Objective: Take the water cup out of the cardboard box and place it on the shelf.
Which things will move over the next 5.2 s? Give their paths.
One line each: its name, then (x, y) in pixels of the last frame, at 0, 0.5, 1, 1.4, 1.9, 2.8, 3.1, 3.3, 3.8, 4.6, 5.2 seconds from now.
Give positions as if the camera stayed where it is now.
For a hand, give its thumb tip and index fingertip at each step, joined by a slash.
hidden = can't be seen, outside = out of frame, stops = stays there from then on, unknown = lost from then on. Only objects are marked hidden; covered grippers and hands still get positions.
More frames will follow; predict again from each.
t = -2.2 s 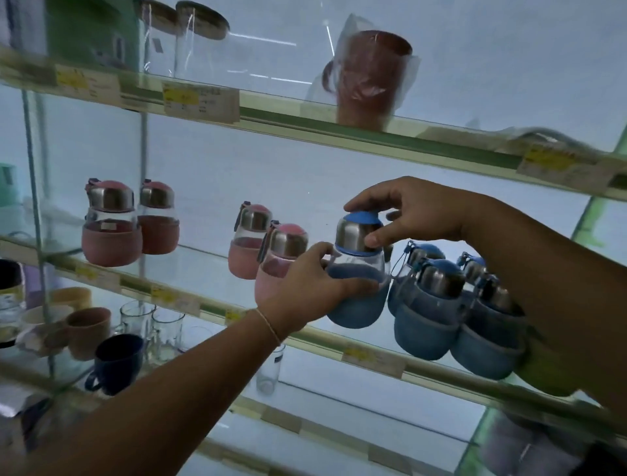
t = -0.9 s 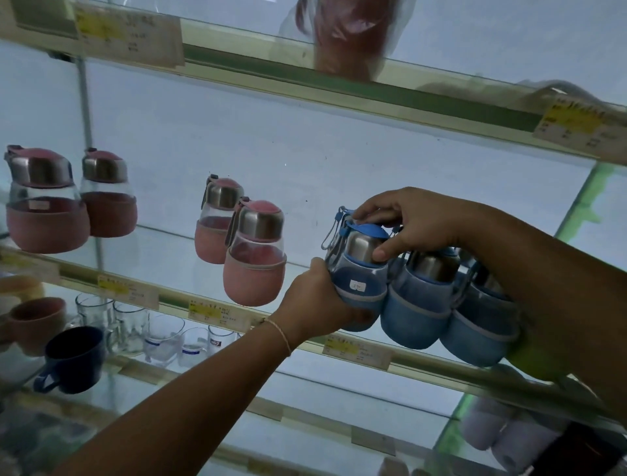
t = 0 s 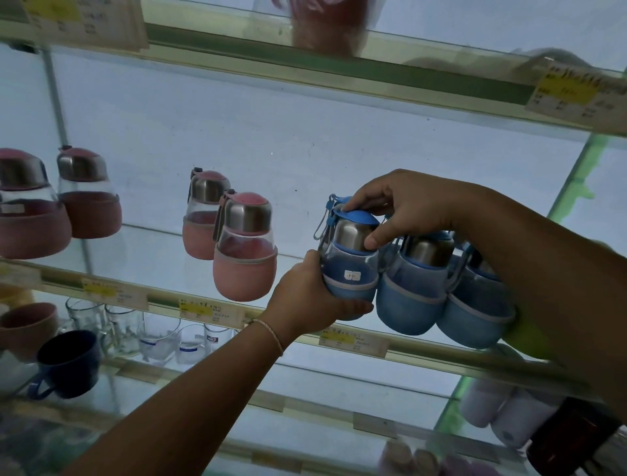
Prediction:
glass bottle with pink sleeve: (204, 216) (204, 216) (204, 216) (204, 216) (204, 216) (204, 216) (204, 216) (208, 223) (229, 222) (286, 207) (301, 229)
left hand: (372, 302)/(338, 262) (369, 302)/(351, 269) (373, 307)/(349, 269) (352, 296)/(319, 272) (333, 300)/(319, 268) (307, 247)/(285, 240) (226, 184)/(226, 184) (190, 190)/(186, 193) (211, 230)/(199, 218) (248, 235)/(246, 237) (261, 234)/(257, 232)
right hand: (366, 246)/(343, 213) (405, 254)/(401, 228) (409, 255)/(403, 236) (366, 187)/(367, 183) (341, 212)/(334, 196) (297, 179)/(310, 168) (223, 165)/(237, 156) (194, 162)/(215, 161) (190, 186)/(216, 186) (265, 197)/(270, 192) (284, 202)/(284, 193)

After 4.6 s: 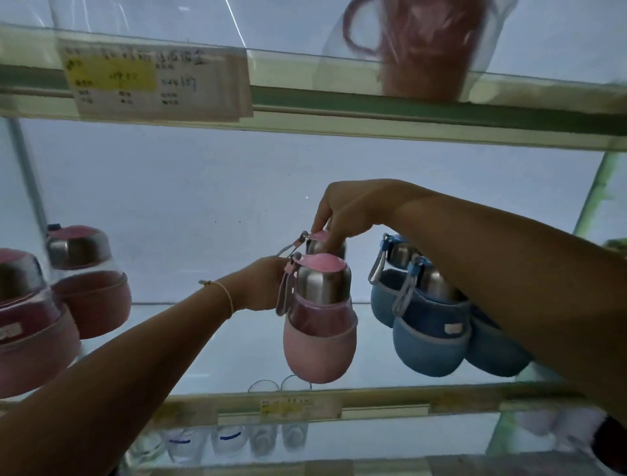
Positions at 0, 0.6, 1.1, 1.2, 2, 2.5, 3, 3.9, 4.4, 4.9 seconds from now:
glass bottle with pink sleeve: (323, 250) (346, 273) (350, 279) (352, 279) hidden hidden (328, 288) stops
glass bottle with pink sleeve: (320, 319) (320, 319) (320, 319) (320, 319) (345, 319) (353, 315) (358, 330) stops
glass bottle with pink sleeve: (27, 324) (27, 324) (27, 324) (27, 324) (27, 324) (27, 324) (27, 324) outside (21, 320) (160, 304)
left hand: (296, 293)/(293, 295) (308, 289)/(307, 288) (308, 299)/(304, 298) (292, 309)/(289, 308) (347, 369)/(339, 310) (362, 363)/(343, 316) (298, 335)/(267, 278) outside (41, 347)/outside (179, 327)/(147, 301)
right hand: (318, 250)/(316, 242) (340, 251)/(331, 240) (337, 255)/(336, 242) (335, 257)/(333, 234) (342, 281)/(330, 264) (353, 279)/(340, 261) (286, 235)/(288, 225) outside/(11, 242) outside (131, 273)/(154, 258)

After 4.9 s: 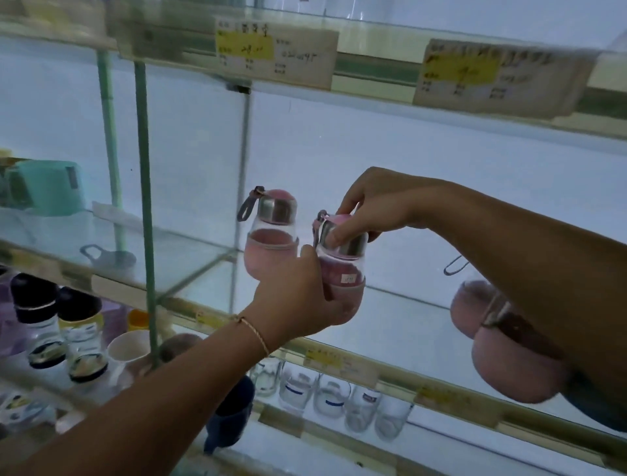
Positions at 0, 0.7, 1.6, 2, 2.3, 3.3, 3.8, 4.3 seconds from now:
glass bottle with pink sleeve: (341, 270) (416, 275) (427, 276) (428, 276) (431, 275) (426, 287) stops
glass bottle with pink sleeve: (272, 237) (272, 237) (272, 237) (272, 237) (272, 237) (272, 235) (276, 240) (330, 266)
left hand: (360, 293)/(331, 264) (434, 294)/(409, 261) (438, 297)/(417, 264) (452, 297)/(417, 262) (463, 296)/(418, 259) (280, 247)/(246, 213) (285, 252)/(262, 240) (348, 277)/(311, 267)
right hand: (329, 237)/(339, 229) (407, 247)/(431, 240) (420, 244)/(443, 241) (422, 246)/(439, 244) (431, 249)/(434, 246) (272, 199)/(290, 185) (259, 202)/(292, 204) (315, 224)/(342, 220)

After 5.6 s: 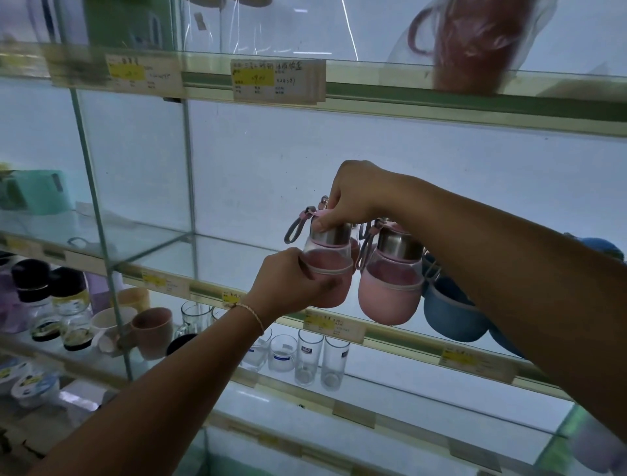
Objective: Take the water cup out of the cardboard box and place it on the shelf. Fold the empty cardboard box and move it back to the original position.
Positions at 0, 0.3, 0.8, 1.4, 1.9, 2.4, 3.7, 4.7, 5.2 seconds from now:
left hand: (337, 270)/(318, 263) (337, 273)/(317, 264) (338, 276)/(317, 268) (335, 271)/(309, 260) (300, 259)/(278, 227) (129, 255)/(117, 219) outside outside outside
right hand: (310, 222)/(339, 215) (309, 222)/(338, 216) (309, 225)/(340, 218) (321, 213)/(341, 215) (293, 224)/(312, 214) (100, 226)/(147, 201) outside outside outside

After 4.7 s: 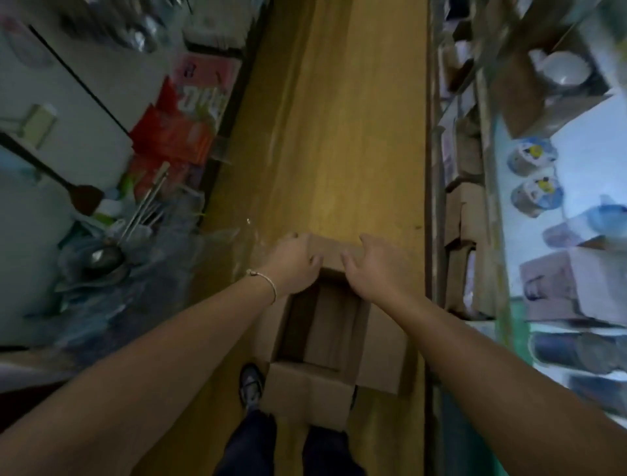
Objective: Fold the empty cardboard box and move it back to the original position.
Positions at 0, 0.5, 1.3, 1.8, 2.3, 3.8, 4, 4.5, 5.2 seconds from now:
brown cardboard box: (323, 329) (323, 329) (323, 329) (305, 326) (317, 332) (330, 292) (328, 297) (328, 295) (317, 310)
left hand: (320, 252)/(309, 244) (269, 313)/(262, 308) (268, 358)/(263, 360) (283, 376)/(263, 368) (289, 375)/(267, 372) (319, 267)/(315, 259) (325, 266)/(318, 256) (310, 255)/(305, 239) (293, 311)/(297, 288)
right hand: (345, 248)/(360, 245) (282, 315)/(295, 307) (281, 358)/(291, 353) (315, 391)/(327, 393) (323, 392)/(324, 403) (356, 278)/(362, 273) (358, 274)/(364, 272) (365, 273)/(384, 263) (346, 320)/(356, 306)

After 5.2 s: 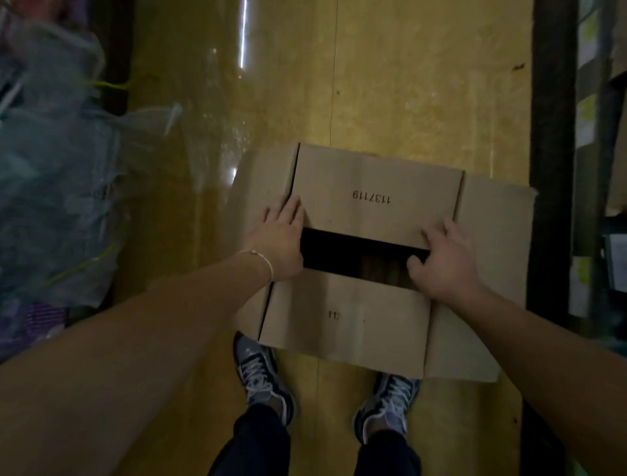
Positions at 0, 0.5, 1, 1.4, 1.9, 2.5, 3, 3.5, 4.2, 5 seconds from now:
brown cardboard box: (361, 260) (350, 258) (358, 256) (341, 245) (387, 259) (395, 264) (390, 263) (372, 263) (490, 1) hidden
left hand: (299, 250)/(301, 202) (270, 235)/(250, 214) (239, 237)/(221, 228) (218, 226)/(201, 224) (345, 257)/(323, 251) (358, 264)/(342, 262) (354, 266)/(342, 269) (294, 261)/(284, 237) unknown
right hand: (409, 256)/(425, 225) (403, 269)/(421, 247) (274, 279)/(284, 243) (287, 290)/(303, 255) (372, 295)/(389, 261) (454, 295)/(476, 275) (473, 285)/(545, 285) (454, 281)/(456, 303) unknown

